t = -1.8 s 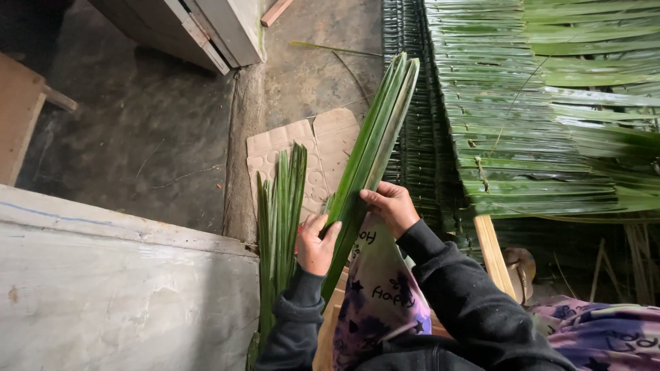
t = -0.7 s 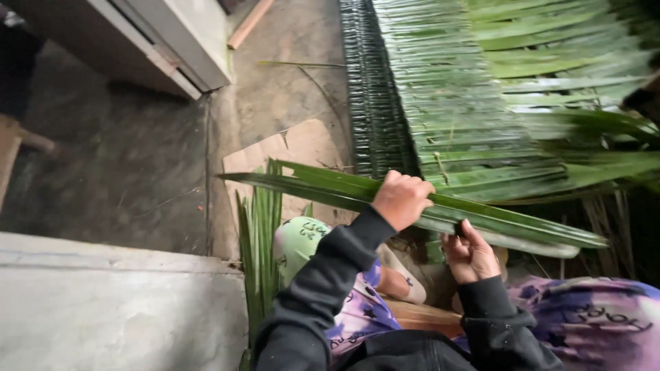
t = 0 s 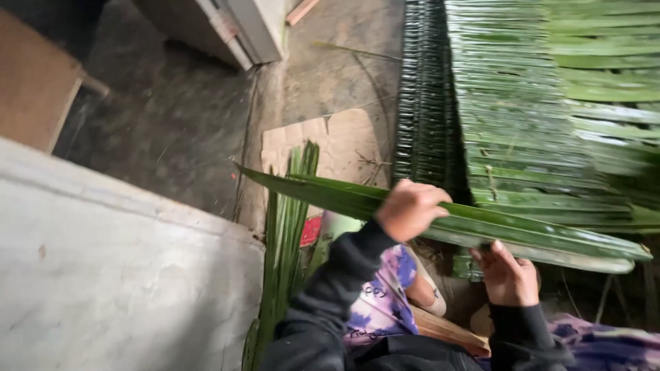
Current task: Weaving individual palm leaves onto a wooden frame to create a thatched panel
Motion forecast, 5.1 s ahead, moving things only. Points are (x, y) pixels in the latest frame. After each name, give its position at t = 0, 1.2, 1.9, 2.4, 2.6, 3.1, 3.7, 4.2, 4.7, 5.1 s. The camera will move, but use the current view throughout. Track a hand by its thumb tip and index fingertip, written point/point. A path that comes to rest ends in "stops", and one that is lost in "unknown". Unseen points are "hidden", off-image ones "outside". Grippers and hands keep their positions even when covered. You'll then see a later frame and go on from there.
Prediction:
long folded palm leaves: (449, 222) (380, 245) (430, 248) (448, 225) (451, 222) (357, 204) (341, 238) (341, 220) stops
glossy green palm leaf: (438, 213) (309, 251) (323, 237) (323, 237) (323, 237) (323, 237) hidden hidden hidden hidden
bunch of green palm leaves: (287, 232) (287, 232) (291, 203) (285, 191) (288, 194) (267, 185) (316, 171) (306, 180) (271, 184) (253, 173)
left hand: (443, 211)/(444, 202) (337, 250)/(329, 245) (303, 239)/(298, 239) (292, 227)/(289, 225) (291, 224)/(289, 215) (274, 229)/(264, 214) (322, 245)/(313, 228) (317, 237)/(315, 223) (312, 240)/(304, 224) (315, 232)/(304, 213)
right hand: (501, 247)/(497, 247) (383, 248)/(389, 210) (433, 230)/(424, 217) (438, 228)/(431, 213) (439, 223)/(430, 210) (366, 163)/(363, 166) (325, 198)/(335, 186) (331, 205)/(339, 191) (334, 204)/(340, 189) (337, 203)/(342, 189)

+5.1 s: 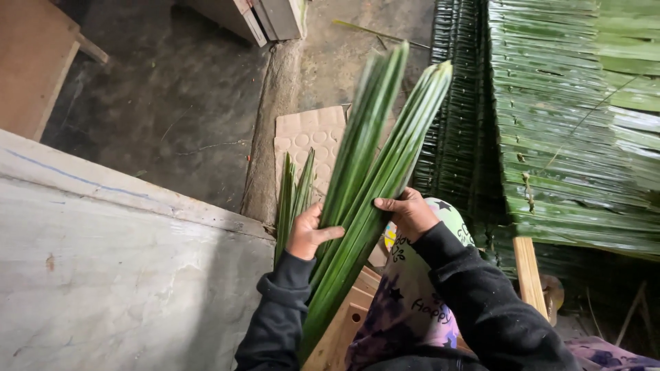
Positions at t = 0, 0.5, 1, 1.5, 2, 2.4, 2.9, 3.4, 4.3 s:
long folded palm leaves: (371, 216) (370, 212) (371, 217) (370, 212) (360, 212) (358, 213) (361, 212) (362, 213) (487, 251)
bunch of green palm leaves: (349, 180) (317, 181) (304, 206) stops
left hand: (351, 233)/(339, 212) (328, 211)/(311, 197) (350, 221)/(342, 208) (330, 208)/(314, 192) (340, 229)/(328, 217) (328, 256)/(320, 239) (329, 257)/(321, 240) (329, 257)/(320, 240) (462, 236)/(479, 228)
right hand: (372, 204)/(377, 189) (375, 200)/(379, 185) (371, 200)/(376, 187) (371, 195)/(377, 187) (381, 188)/(378, 177) (387, 186)/(383, 186) (385, 187)/(382, 186) (385, 186)/(380, 183) (608, 336)/(598, 320)

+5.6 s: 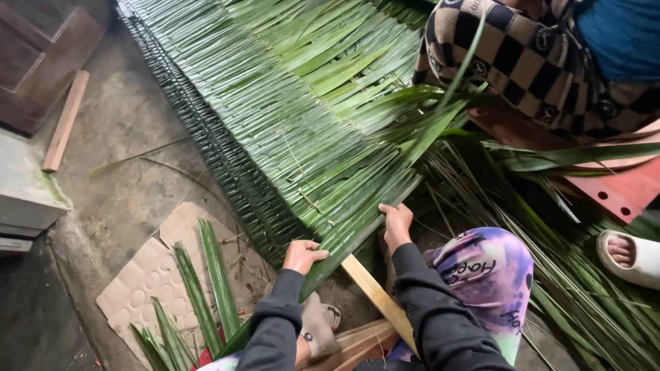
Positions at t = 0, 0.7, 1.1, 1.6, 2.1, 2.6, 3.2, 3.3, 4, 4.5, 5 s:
long folded palm leaves: (345, 242) (336, 259) (339, 256) (342, 249) (340, 250) (339, 252) (369, 218) (371, 217) (371, 223) (402, 198) (394, 199)
left hand: (328, 254)/(322, 249) (330, 256)/(323, 252) (330, 257)/(325, 252) (331, 256)/(325, 252) (330, 256)/(323, 253) (330, 253)/(321, 250) (332, 252)/(312, 260) (332, 250)/(314, 263) (341, 235)/(332, 237) (343, 233)/(335, 234) (343, 233)/(335, 232)
right hand: (381, 204)/(389, 202) (346, 237)/(355, 243) (347, 237)/(354, 241) (349, 236)/(355, 238) (348, 236)/(353, 238) (350, 236)/(357, 238) (351, 233)/(358, 232) (351, 233)/(357, 232) (351, 233)/(361, 241) (367, 219)/(380, 216) (371, 209)/(380, 214)

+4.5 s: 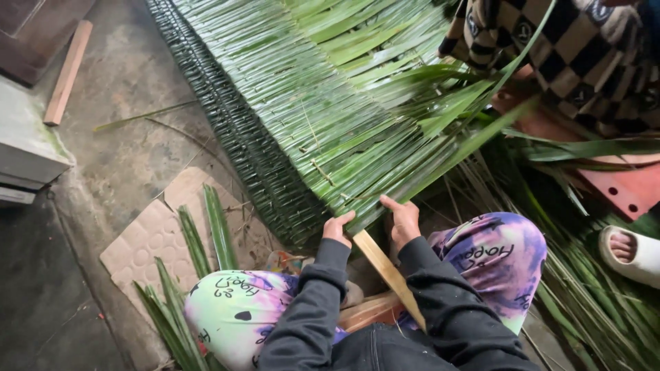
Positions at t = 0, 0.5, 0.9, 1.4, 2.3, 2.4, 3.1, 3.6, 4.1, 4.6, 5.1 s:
long folded palm leaves: (418, 177) (409, 178) (412, 181) (411, 180) (404, 181) (408, 186) (409, 194) (396, 188) (396, 184) stops
left hand: (354, 209)/(346, 209) (354, 210)/(345, 208) (352, 207)/(343, 206) (352, 206)/(343, 205) (350, 208)/(343, 206) (347, 207)/(343, 207) (333, 216)/(336, 215) (333, 215)/(337, 216) (328, 220)/(330, 221) (329, 217)/(332, 220) (338, 213)/(342, 216)
right hand: (381, 196)/(393, 194) (386, 186)/(393, 192) (392, 193)/(397, 197) (394, 196)/(398, 202) (385, 174)/(401, 183) (389, 178)/(404, 187) (396, 183)/(405, 195) (386, 178)/(394, 187) (383, 176)/(392, 185) (381, 176)/(393, 182) (382, 174)/(392, 178)

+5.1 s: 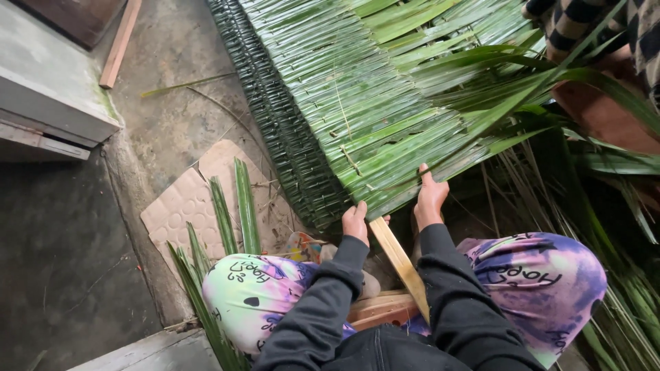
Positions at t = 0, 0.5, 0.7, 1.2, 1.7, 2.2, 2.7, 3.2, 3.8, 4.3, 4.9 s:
thin stitching strip: (341, 105) (341, 105) (341, 105) (341, 105) (349, 111) (325, 125) (356, 197) (379, 201) (409, 250) (386, 207) (436, 202)
left hand: (372, 199)/(375, 203) (370, 196)/(367, 200) (366, 198)/(363, 202) (347, 147)/(341, 143) (355, 127)/(352, 129) (345, 149)/(345, 155) (376, 201)/(372, 203) (377, 198)/(373, 201) (375, 199)/(372, 199) (372, 199)/(370, 203) (355, 209)/(355, 209)
right hand: (423, 163)/(433, 169) (420, 161)/(430, 172) (395, 178)/(405, 191) (385, 184)/(397, 192) (386, 183)/(400, 190) (384, 187)/(401, 196) (385, 189)/(400, 200) (383, 188)/(398, 197) (384, 189)/(397, 198) (381, 187)/(396, 196) (382, 185)/(399, 192)

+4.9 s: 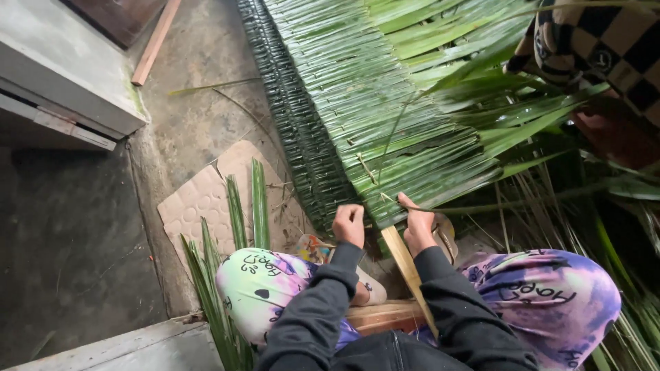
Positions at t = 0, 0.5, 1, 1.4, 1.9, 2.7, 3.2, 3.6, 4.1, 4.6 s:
thin stitching strip: (443, 211) (456, 258) (431, 259) (434, 242) (413, 229) (453, 287) (467, 281) (468, 287) (474, 280) (474, 278)
left hand: (364, 212)/(364, 212) (376, 212)/(381, 209) (374, 236)/(371, 231) (369, 228)/(372, 221) (404, 274)/(404, 274) (381, 228)/(386, 229) (386, 239)/(389, 233) (380, 233)/(385, 227) (388, 223)/(393, 218) (389, 217)/(394, 215)

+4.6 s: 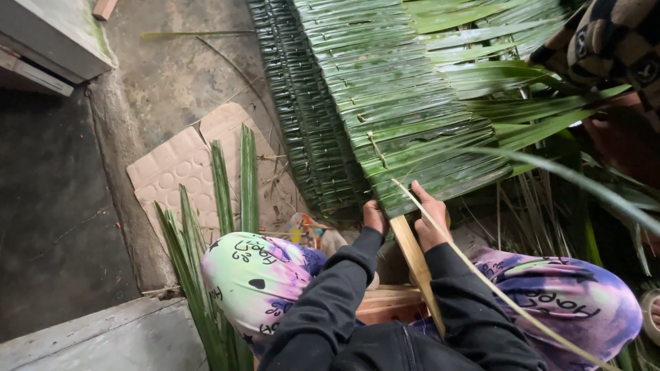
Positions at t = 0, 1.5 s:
thin stitching strip: (474, 270) (447, 256)
left hand: (390, 201)/(395, 199) (406, 191)/(403, 192)

